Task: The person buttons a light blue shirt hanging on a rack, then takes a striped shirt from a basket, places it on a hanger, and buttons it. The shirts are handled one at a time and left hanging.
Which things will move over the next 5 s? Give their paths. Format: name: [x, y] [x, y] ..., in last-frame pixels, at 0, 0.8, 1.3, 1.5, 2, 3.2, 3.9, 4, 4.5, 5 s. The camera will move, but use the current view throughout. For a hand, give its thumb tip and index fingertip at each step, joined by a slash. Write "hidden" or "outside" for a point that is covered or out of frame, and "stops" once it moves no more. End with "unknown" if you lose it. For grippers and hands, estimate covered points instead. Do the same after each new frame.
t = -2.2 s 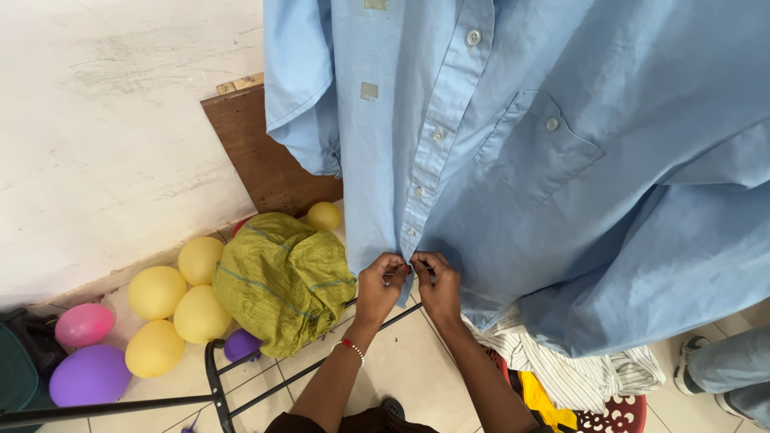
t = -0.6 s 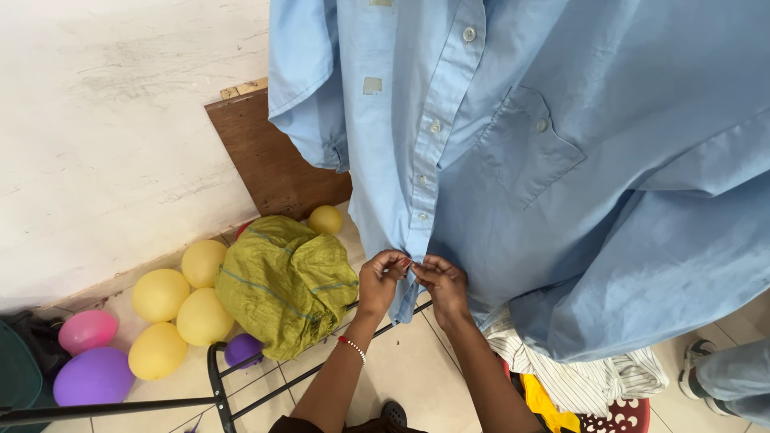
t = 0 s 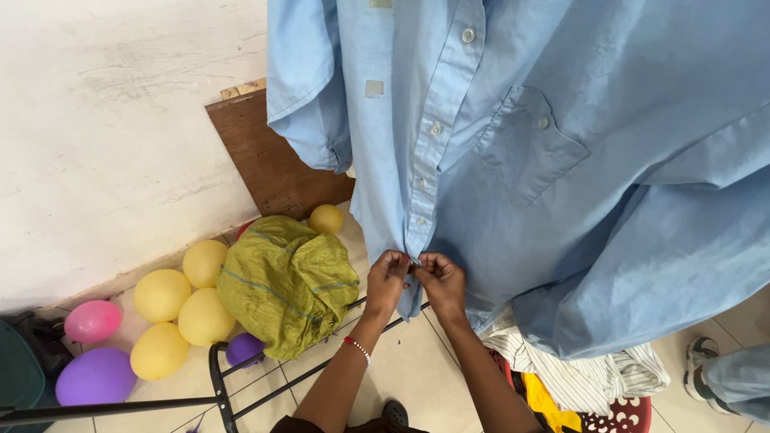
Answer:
light blue button-up shirt: [517, 156] [520, 158] [511, 147] [511, 147] [528, 147] [526, 139] [540, 130] [543, 127] [548, 126] [546, 132]
left hand: [407, 257]/[410, 263] [412, 261]/[412, 261] [430, 213]/[430, 187] [493, 150]/[520, 98] [514, 136]/[538, 116] [561, 93]/[542, 108] [563, 98]/[542, 112] [563, 102]/[539, 119] [557, 109]/[533, 127] [552, 110]/[536, 129]
right hand: [417, 267]/[416, 258] [415, 267]/[420, 264] [475, 210]/[476, 198] [520, 170]/[522, 157] [545, 143]/[558, 121] [567, 140]/[565, 137] [566, 140]/[574, 120] [567, 142]/[574, 121] [560, 146]/[563, 145] [567, 143]/[565, 145]

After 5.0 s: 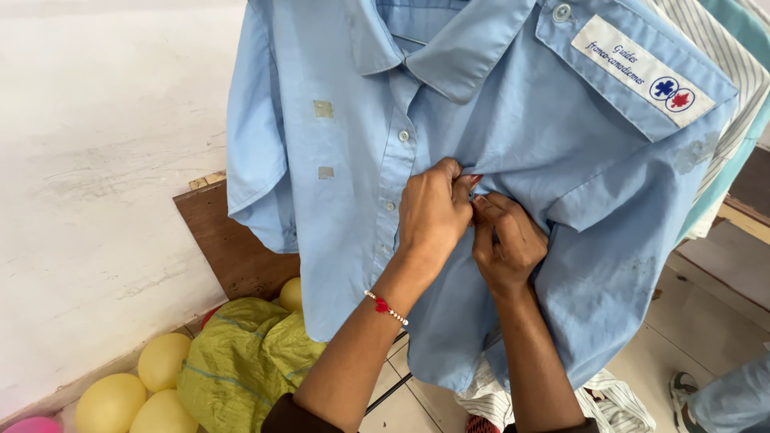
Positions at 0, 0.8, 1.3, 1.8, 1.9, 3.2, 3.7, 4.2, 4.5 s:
left hand: [470, 175]/[460, 190] [473, 189]/[461, 184] [458, 220]/[456, 212] [448, 221]/[446, 208] [452, 219]/[453, 205] [446, 220]/[452, 202] [454, 220]/[453, 200] [455, 219]/[453, 205] [447, 214]/[450, 209]
right hand: [485, 199]/[482, 201] [470, 216]/[478, 205] [479, 206]/[476, 194] [461, 206]/[468, 196] [463, 210]/[470, 202] [469, 213]/[468, 208] [475, 217]/[462, 206] [457, 227]/[461, 206] [457, 226]/[461, 209]

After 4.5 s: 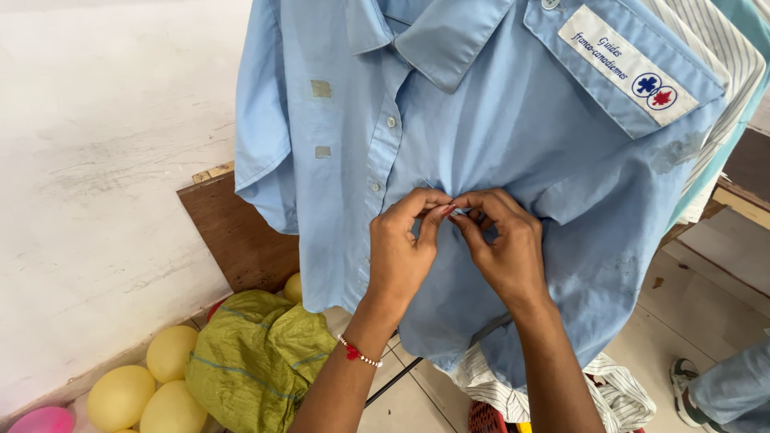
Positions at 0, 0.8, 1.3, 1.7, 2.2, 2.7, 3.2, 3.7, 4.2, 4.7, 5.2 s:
left hand: [445, 206]/[447, 201] [446, 213]/[443, 210] [441, 212]/[445, 212] [453, 214]/[449, 206] [447, 213]/[449, 203] [452, 218]/[448, 214] [454, 210]/[450, 199] [452, 205]/[446, 203] [450, 207]/[452, 206] [445, 204]/[450, 201] [429, 205]/[429, 199]
right hand: [455, 218]/[459, 201] [450, 223]/[455, 204] [454, 225]/[458, 217] [454, 223]/[460, 211] [461, 217]/[464, 205] [459, 223]/[462, 209] [461, 217]/[468, 195] [459, 215]/[461, 194] [460, 214]/[463, 197] [455, 212]/[464, 201] [456, 206]/[467, 192]

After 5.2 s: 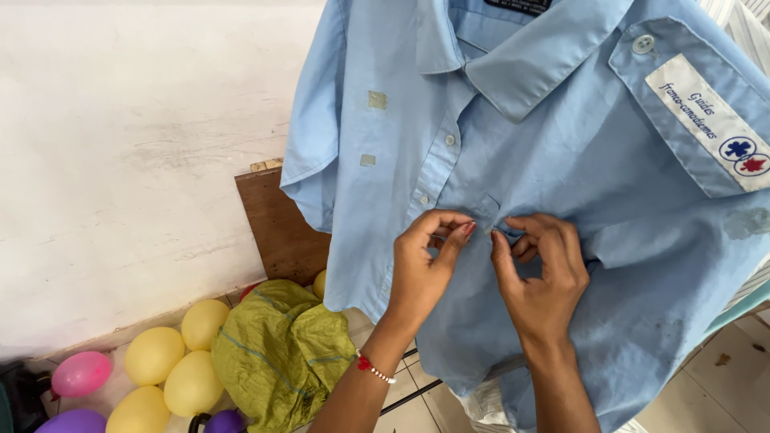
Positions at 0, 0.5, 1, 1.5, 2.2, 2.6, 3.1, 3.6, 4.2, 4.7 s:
light blue button-up shirt: [505, 207] [482, 184] stops
silver wire hanger: hidden hidden outside outside outside outside [84, 157] [299, 283] [455, 353] [539, 430]
left hand: [470, 225]/[471, 220] [298, 222]/[303, 192] outside outside outside outside outside [171, 229]/[196, 195] [369, 393]/[382, 348] outside/[494, 408]
right hand: [498, 233]/[512, 221] [384, 217]/[393, 198] outside outside outside outside outside outside outside outside

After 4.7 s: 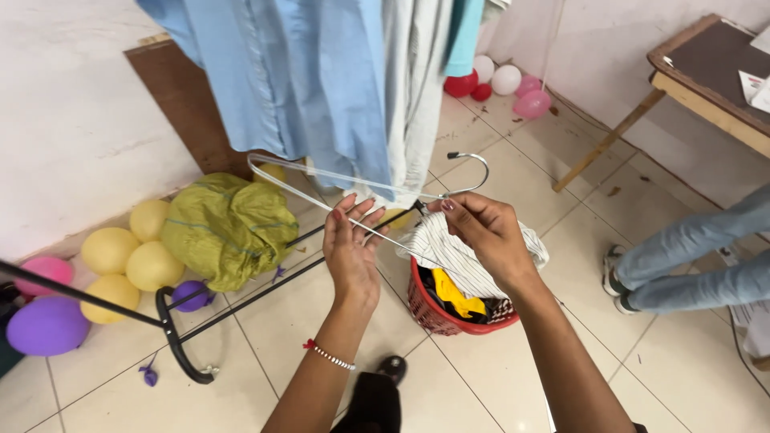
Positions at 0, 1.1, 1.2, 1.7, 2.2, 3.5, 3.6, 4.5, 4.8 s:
silver wire hanger: [391, 210] [537, 249] [526, 256] [496, 244] [505, 240] [524, 260] [528, 251] [558, 187] [524, 197]
white striped shirt: [469, 255] [469, 255] [469, 255] [469, 255] [475, 227] [488, 230] [493, 233] [560, 205] [510, 233]
left hand: [337, 211]/[353, 199] [425, 270]/[420, 265] [433, 284]/[427, 280] [445, 282]/[417, 286] [483, 277]/[470, 264] [520, 293]/[508, 270] [497, 280]/[476, 260] [486, 196]/[480, 186] [454, 196]/[458, 191]
right hand: [447, 205]/[431, 211] [530, 238]/[530, 250] [520, 241]/[523, 251] [507, 246]/[505, 249] [504, 243]/[501, 251] [514, 272]/[510, 256] [523, 275]/[518, 260] [549, 199]/[570, 189] [512, 249]/[514, 216]

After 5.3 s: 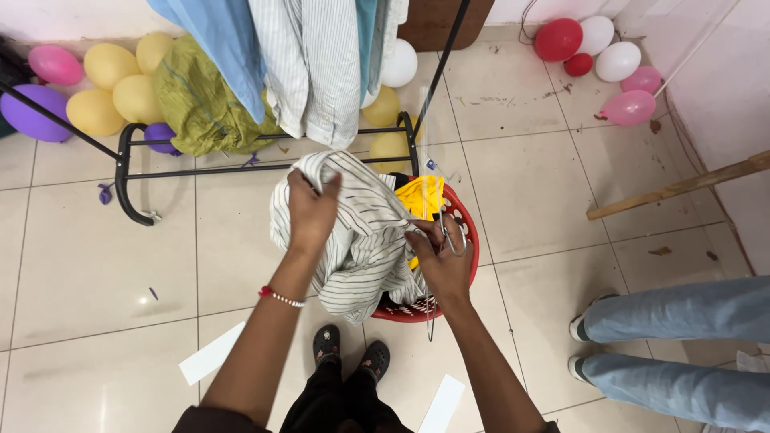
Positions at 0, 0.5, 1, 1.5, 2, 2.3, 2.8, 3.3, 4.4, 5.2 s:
silver wire hanger: [433, 229] [377, 155] [210, 103] [117, 56] outside outside outside outside outside outside
white striped shirt: [349, 235] [329, 251] [153, 251] [22, 205] outside outside outside outside outside outside
left hand: [337, 172]/[308, 162] [331, 206]/[316, 207] [171, 170]/[168, 174] [55, 117]/[59, 118] [23, 37]/[31, 33] outside outside outside outside outside
right hand: [412, 235]/[422, 227] [355, 202]/[377, 208] [228, 164]/[249, 163] [112, 114]/[136, 114] [80, 47]/[109, 46] [63, 6]/[70, 1] outside outside outside outside

